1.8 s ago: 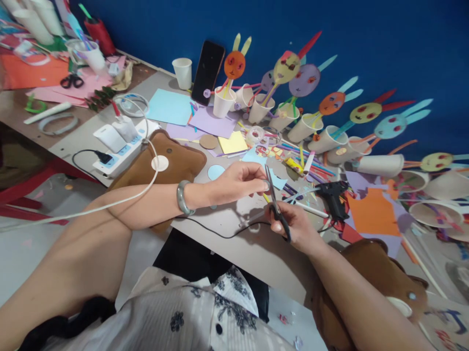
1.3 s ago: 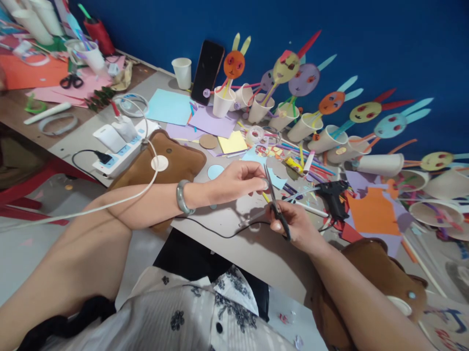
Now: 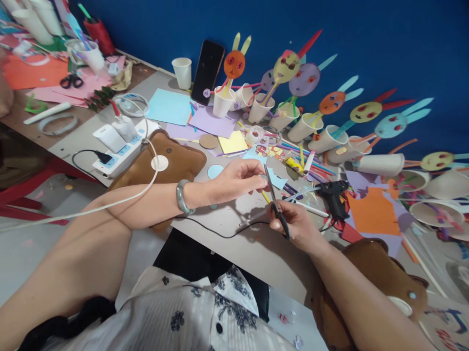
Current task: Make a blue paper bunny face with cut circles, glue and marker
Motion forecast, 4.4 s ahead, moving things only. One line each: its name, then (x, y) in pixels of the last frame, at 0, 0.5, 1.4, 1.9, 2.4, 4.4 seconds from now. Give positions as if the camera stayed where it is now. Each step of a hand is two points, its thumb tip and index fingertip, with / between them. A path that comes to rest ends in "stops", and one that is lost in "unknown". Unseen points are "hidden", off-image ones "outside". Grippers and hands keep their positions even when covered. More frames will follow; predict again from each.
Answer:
small blue paper circle: (265, 178) (265, 177) (263, 174) (263, 174) (262, 172) (213, 198)
right hand: (268, 222)/(277, 223) (268, 222)/(276, 223) (269, 222)/(277, 223) (268, 220)/(276, 222) (266, 219)/(277, 222) (262, 203)/(280, 211)

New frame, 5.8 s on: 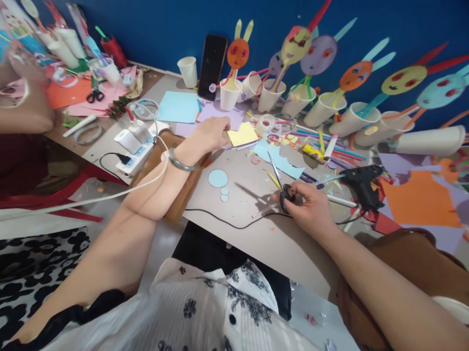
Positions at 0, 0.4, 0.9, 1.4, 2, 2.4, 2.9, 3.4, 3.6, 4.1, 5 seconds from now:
black-handled scissors: (282, 190) (279, 189) (277, 190) (277, 188) (281, 187) (328, 168) (331, 168) (330, 172) stops
folded yellow paper: (243, 135) (246, 132) (247, 134) (249, 131) (255, 119) (288, 166) (291, 168) (263, 83) (264, 87) (263, 89) (291, 169)
left hand: (221, 137)/(226, 132) (240, 143)/(237, 137) (242, 144)/(239, 139) (238, 137)/(240, 138) (251, 128)/(242, 129) (263, 162)/(271, 167) (281, 159)/(267, 164) (243, 93)/(233, 106) (248, 98)/(233, 111) (252, 99)/(228, 116) (287, 174)/(257, 174)
right hand: (272, 192)/(293, 203) (272, 194)/(290, 204) (271, 195)/(289, 203) (269, 193)/(287, 202) (274, 191)/(293, 201) (304, 174)/(297, 191) (296, 178)/(296, 177) (294, 180)/(301, 185) (293, 181)/(299, 186) (292, 180)/(297, 186) (289, 182)/(294, 185)

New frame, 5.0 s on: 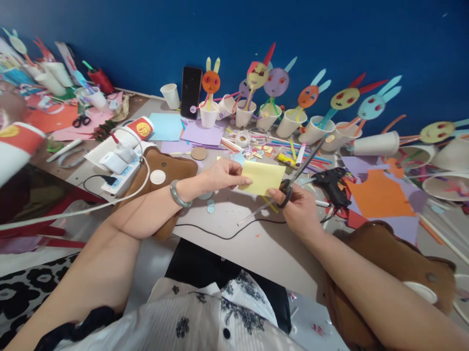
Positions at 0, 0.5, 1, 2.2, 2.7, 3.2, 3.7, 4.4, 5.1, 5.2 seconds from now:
black-handled scissors: (294, 177) (287, 181) (294, 181) (266, 195) (307, 208) (301, 217) (298, 217) (294, 218) stops
folded yellow paper: (262, 178) (254, 188) (255, 192) (211, 132) stops
left hand: (260, 183)/(237, 185) (253, 193)/(244, 193) (252, 197)/(243, 197) (219, 149)/(221, 142) (208, 187)/(214, 183) (204, 187)/(210, 184) (192, 170)/(198, 167) (196, 166)/(201, 164) (195, 175)/(203, 175) (195, 173)/(203, 173)
right hand: (264, 189)/(270, 192) (263, 193)/(270, 197) (267, 189)/(273, 195) (269, 201)/(275, 199) (313, 215)/(322, 213) (315, 222)/(327, 223) (219, 190)/(213, 187) (212, 186)/(193, 183) (239, 200)/(218, 197) (234, 199)/(217, 195)

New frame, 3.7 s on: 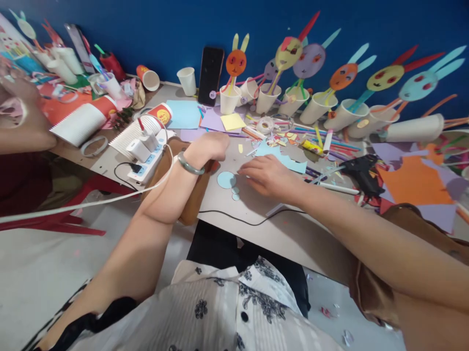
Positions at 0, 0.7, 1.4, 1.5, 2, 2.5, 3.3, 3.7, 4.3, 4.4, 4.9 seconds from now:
tiny orange paper circle: hidden hidden (242, 180) (242, 179) (248, 180) (254, 181) stops
left hand: (216, 158)/(220, 155) (219, 155)/(223, 152) (218, 164)/(226, 164) (218, 162)/(225, 161) (220, 161)/(227, 162) (239, 177)/(243, 176) (247, 181)/(253, 180) (247, 178)/(255, 178) (248, 180)/(257, 179) (249, 180)/(257, 179) (249, 176)/(257, 178)
right hand: (247, 178)/(238, 175) (235, 175)/(215, 172) (265, 188)/(242, 186) (261, 188)/(241, 184) (254, 210)/(245, 192) (223, 240)/(215, 200) (257, 218)/(256, 191) (255, 221)/(251, 194) (255, 222)/(251, 201) (256, 213)/(253, 195) (263, 197)/(260, 188)

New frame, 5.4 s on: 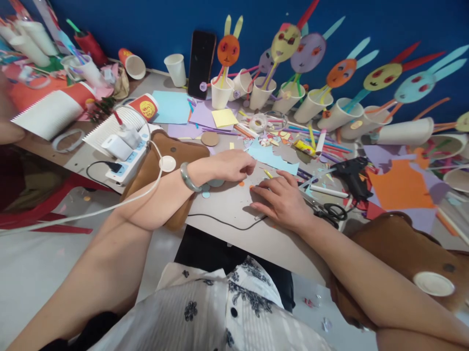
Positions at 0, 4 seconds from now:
left hand: (241, 175)/(246, 178) (244, 201)/(248, 204)

